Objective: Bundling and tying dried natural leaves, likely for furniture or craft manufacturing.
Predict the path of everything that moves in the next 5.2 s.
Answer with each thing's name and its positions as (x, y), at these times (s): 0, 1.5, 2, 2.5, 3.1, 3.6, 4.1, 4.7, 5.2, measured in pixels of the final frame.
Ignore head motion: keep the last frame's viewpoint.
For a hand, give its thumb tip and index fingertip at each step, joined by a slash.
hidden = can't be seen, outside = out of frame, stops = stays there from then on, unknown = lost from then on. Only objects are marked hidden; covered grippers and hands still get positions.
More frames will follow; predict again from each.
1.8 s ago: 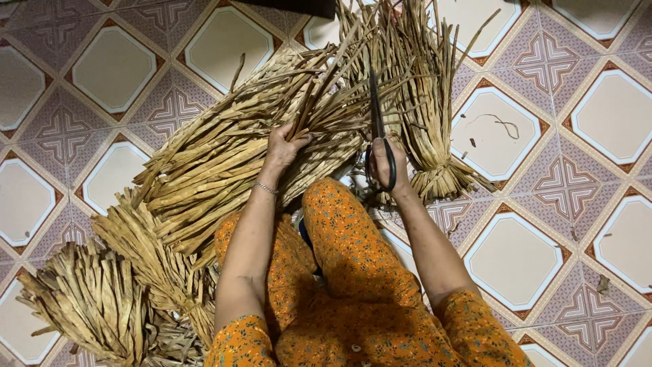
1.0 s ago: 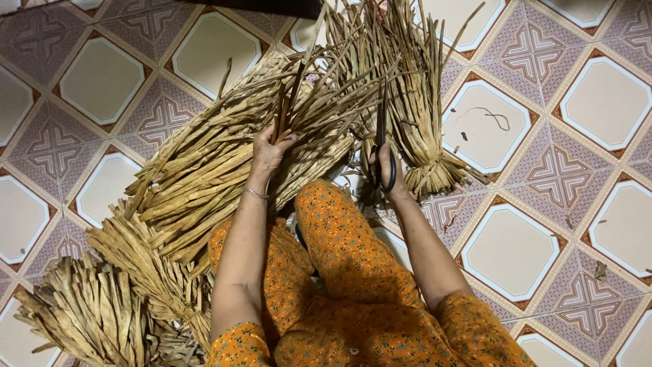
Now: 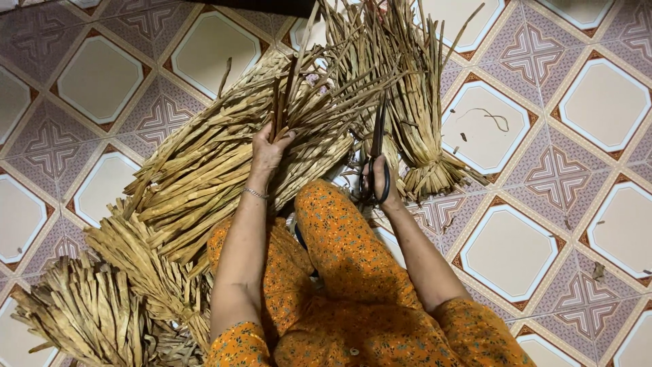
large black scissors: (377, 149) (350, 166) (344, 160) (360, 171) (343, 149) (324, 134) (335, 128) (349, 153) (372, 124)
left hand: (294, 135)/(289, 127) (282, 123)/(279, 122) (281, 122)/(280, 121) (318, 156)/(303, 124) (295, 116)/(280, 99) (297, 112)/(296, 106) (296, 120)/(285, 98) (291, 160)/(286, 125) (311, 134)/(286, 112)
right hand: (383, 157)/(368, 157) (353, 178)/(353, 163) (347, 171)/(344, 165) (352, 176)/(357, 158) (340, 160)/(348, 142) (319, 150)/(331, 134) (332, 145)/(335, 144) (359, 146)/(341, 160) (379, 125)/(368, 150)

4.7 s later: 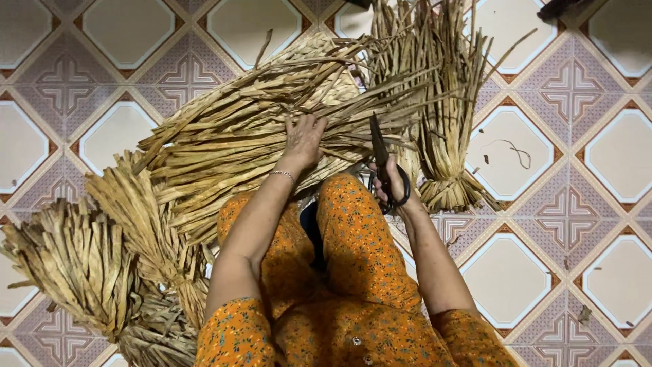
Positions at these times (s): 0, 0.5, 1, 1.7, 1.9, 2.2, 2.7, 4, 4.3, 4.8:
large black scissors: (382, 161) (411, 137) (435, 148) (448, 131) (453, 132) (435, 146) (435, 114) (435, 175) (421, 177) (417, 173)
left hand: (321, 156)/(325, 121) (348, 134)/(328, 108) (342, 131)/(332, 115) (338, 130)/(331, 119) (339, 127)/(330, 117) (334, 121)/(327, 112) (334, 123)/(324, 114) (348, 167)/(339, 107) (337, 170)/(332, 109) (320, 134)/(299, 118)
right hand: (395, 156)/(371, 166) (419, 140)/(400, 162) (437, 155)/(422, 170) (446, 119)/(438, 137) (449, 132)/(439, 147) (434, 153)/(434, 146) (432, 117)/(422, 130) (425, 173)/(419, 179) (414, 180)/(409, 183) (411, 182)/(409, 176)

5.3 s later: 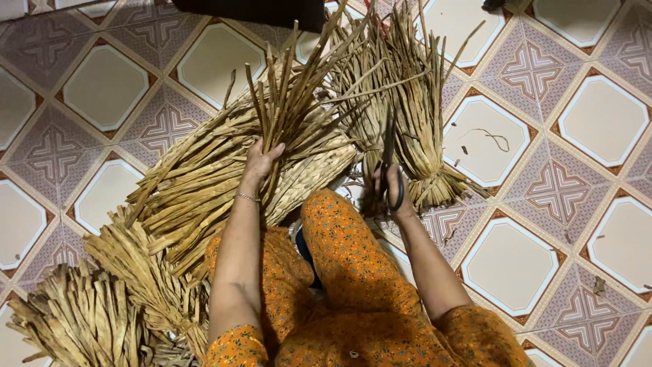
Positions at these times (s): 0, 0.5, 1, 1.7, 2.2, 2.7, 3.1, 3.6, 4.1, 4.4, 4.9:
large black scissors: (389, 156) (414, 130) (389, 137) (381, 150) (371, 148) (368, 141) (374, 137) (381, 123) (372, 156) (353, 166) (352, 164)
left hand: (285, 146)/(265, 138) (282, 148)/(274, 139) (284, 148)/(264, 140) (278, 143)/(272, 135) (277, 142)/(271, 135) (277, 142)/(271, 135) (275, 143)/(270, 135) (274, 144)/(269, 136) (278, 144)/(270, 136) (301, 171)/(296, 137) (294, 133)/(279, 114)
right hand: (394, 166)/(378, 172) (416, 134)/(400, 135) (394, 138)/(382, 154) (384, 151)/(384, 161) (372, 150)/(375, 152) (367, 145)/(364, 155) (385, 130)/(366, 150) (381, 118)/(372, 136) (369, 171)/(374, 155) (355, 182)/(357, 161) (352, 167)/(349, 173)

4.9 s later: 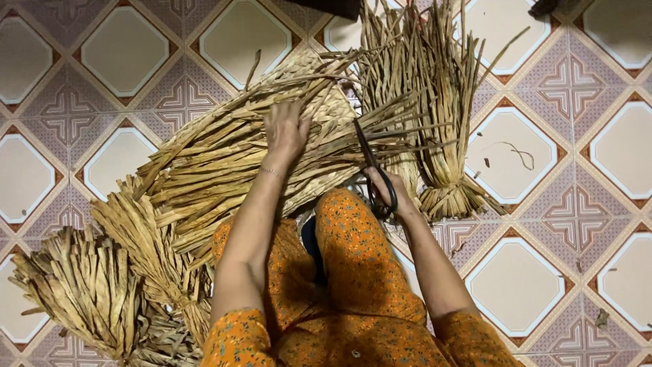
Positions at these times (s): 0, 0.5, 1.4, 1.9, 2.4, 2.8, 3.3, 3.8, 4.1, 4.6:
large black scissors: (371, 165) (372, 164) (341, 157) (319, 157) (309, 157) (320, 143) (318, 137) (324, 135) (310, 146) (322, 136)
loose bunch of dried leaves: (270, 153) (267, 151) (266, 163) (257, 172) stops
left hand: (316, 129)/(303, 108) (315, 103)/(303, 78) (274, 123)/(275, 122) (265, 134)/(266, 137) (269, 137)/(270, 138) (271, 140)/(270, 134) (270, 143)/(269, 137) (265, 138)/(273, 141) stops
right hand: (372, 169)/(366, 175) (371, 171)/(369, 173) (358, 175)/(336, 179) (323, 169)/(317, 163) (312, 168)/(315, 178) (328, 149)/(315, 156) (329, 142)/(319, 157) (322, 147)/(318, 139) (312, 161)/(314, 137) (320, 150)/(320, 146)

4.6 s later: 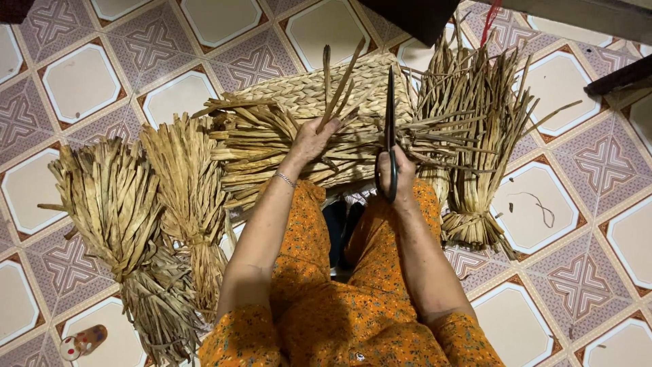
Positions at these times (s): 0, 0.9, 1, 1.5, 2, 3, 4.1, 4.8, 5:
large black scissors: (389, 141) (395, 132) (396, 135) (373, 144) (396, 141) (369, 153) (359, 152) (362, 155) (363, 156)
left hand: (338, 123)/(339, 124) (320, 109)/(320, 118) (319, 110)/(321, 122) (318, 112)/(324, 110) (341, 129)/(341, 124) (310, 151)/(319, 128) (334, 117)/(329, 109) (341, 108)/(329, 112) (341, 107)/(336, 98)
right hand: (383, 153)/(381, 149) (393, 145)/(386, 137) (396, 144)/(386, 138) (371, 160)/(379, 136) (392, 150)/(387, 151) (363, 146)/(367, 163) (359, 158)/(360, 172) (361, 154)/(362, 172) (361, 153)/(362, 168)

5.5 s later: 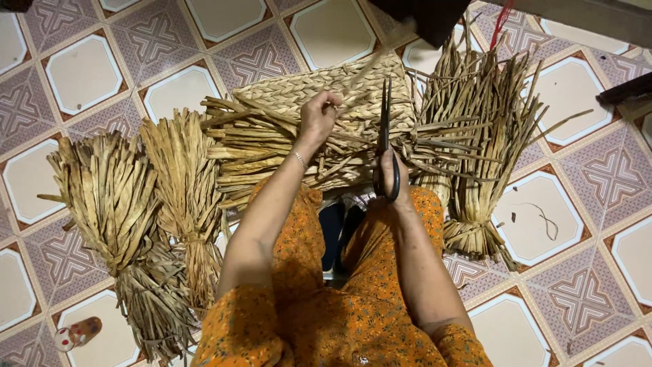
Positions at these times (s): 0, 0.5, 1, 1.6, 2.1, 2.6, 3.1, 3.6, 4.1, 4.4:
large black scissors: (385, 145) (391, 145) (370, 155) (346, 165) (372, 154) (373, 153) (382, 149) (391, 149) (441, 148) (399, 139)
loose bunch of dried leaves: (318, 146) (317, 144) (304, 155) (319, 160) (321, 154) (316, 149) (317, 141) (318, 141) (294, 111) (255, 61)
left hand: (333, 110)/(340, 103) (304, 113)/(307, 95) (298, 159)/(290, 131) (274, 163)/(268, 149) (340, 199)/(341, 134) (333, 183)/(336, 125) (326, 170)/(334, 122) (320, 163)/(325, 127) (285, 124)/(293, 110) (268, 70)/(249, 47)
right hand: (389, 150)/(377, 162) (393, 149)/(380, 157) (368, 161)/(365, 169) (340, 177)/(342, 181) (370, 156)/(367, 172) (372, 159)/(369, 174) (381, 157)/(377, 171) (390, 158)/(382, 169) (434, 152)/(426, 143) (397, 127)/(398, 124)

